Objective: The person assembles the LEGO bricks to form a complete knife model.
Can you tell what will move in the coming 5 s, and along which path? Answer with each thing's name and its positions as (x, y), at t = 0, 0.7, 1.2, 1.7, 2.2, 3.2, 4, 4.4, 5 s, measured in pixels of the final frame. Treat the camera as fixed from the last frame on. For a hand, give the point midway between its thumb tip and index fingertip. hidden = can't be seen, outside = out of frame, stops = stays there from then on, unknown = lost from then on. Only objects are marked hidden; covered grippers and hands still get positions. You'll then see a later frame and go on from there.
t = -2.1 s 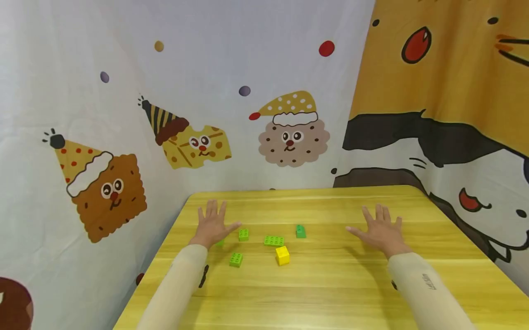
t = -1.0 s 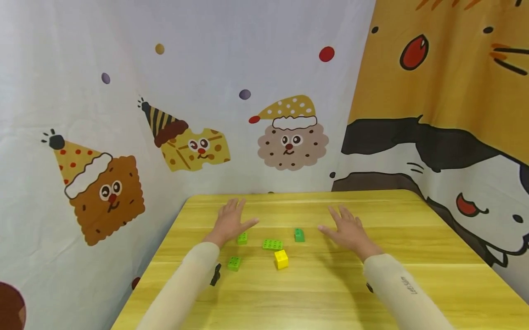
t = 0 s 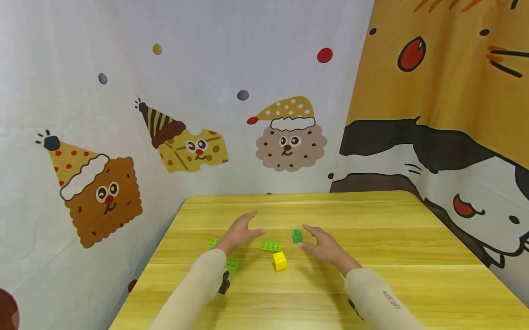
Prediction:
yellow square LEGO brick: (279, 261) (279, 261) (279, 261) (279, 261) (279, 261) (293, 260) stops
long lime green LEGO plate: (271, 247) (271, 247) (271, 247) (271, 247) (272, 245) (271, 246) (273, 238) (277, 237) (286, 244)
left hand: (263, 221) (269, 230) (268, 236) (269, 241) (270, 243) (270, 248) (272, 241) (276, 240) (285, 248)
right hand: (303, 235) (288, 250) (282, 256) (281, 259) (281, 261) (294, 263) stops

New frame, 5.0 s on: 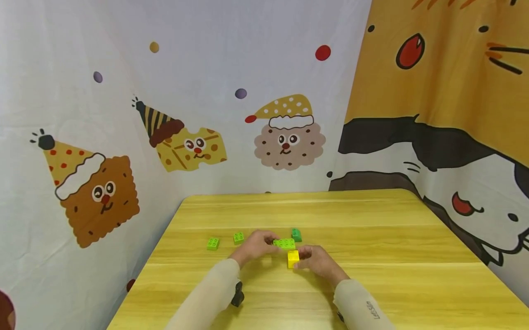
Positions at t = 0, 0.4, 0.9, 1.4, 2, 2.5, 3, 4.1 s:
long lime green LEGO plate: (284, 243) (290, 251) stops
left hand: (284, 247) (289, 255) stops

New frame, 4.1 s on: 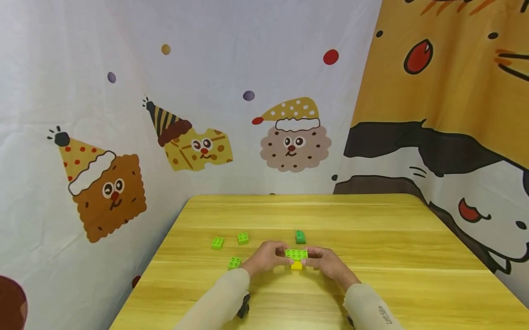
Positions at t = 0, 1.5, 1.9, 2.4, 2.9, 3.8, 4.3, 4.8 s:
left hand: (294, 260) (265, 233) (250, 229) (231, 227) (219, 233) (217, 241) (217, 243) (217, 239)

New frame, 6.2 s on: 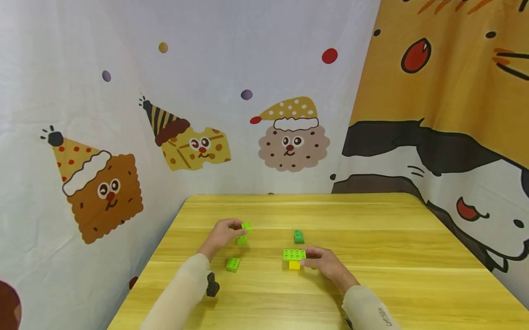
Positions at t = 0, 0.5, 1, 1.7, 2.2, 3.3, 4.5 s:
small lime green square LEGO brick: (246, 226) (258, 227) (276, 233) (290, 243) (293, 247) stops
left hand: (247, 229) (260, 230) (276, 234) (291, 246) (295, 250) (299, 253) (298, 253)

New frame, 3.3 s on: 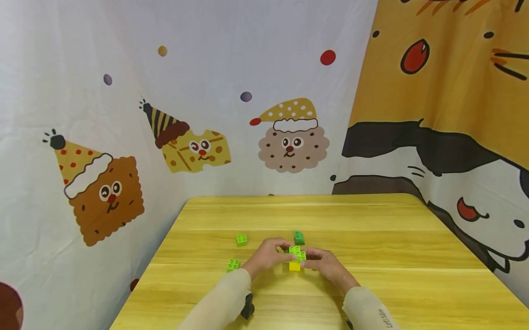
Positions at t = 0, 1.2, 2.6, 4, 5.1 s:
left hand: (299, 254) (298, 254) (297, 257) (297, 260) (276, 244)

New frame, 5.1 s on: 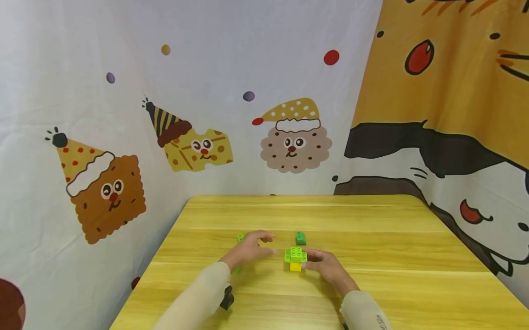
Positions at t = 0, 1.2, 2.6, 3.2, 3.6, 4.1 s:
small lime green square LEGO brick: (238, 269) (238, 269) (235, 266) (237, 254) (247, 247) (259, 241)
left hand: (278, 244) (241, 245) (235, 266) (239, 256) (248, 248) (260, 243)

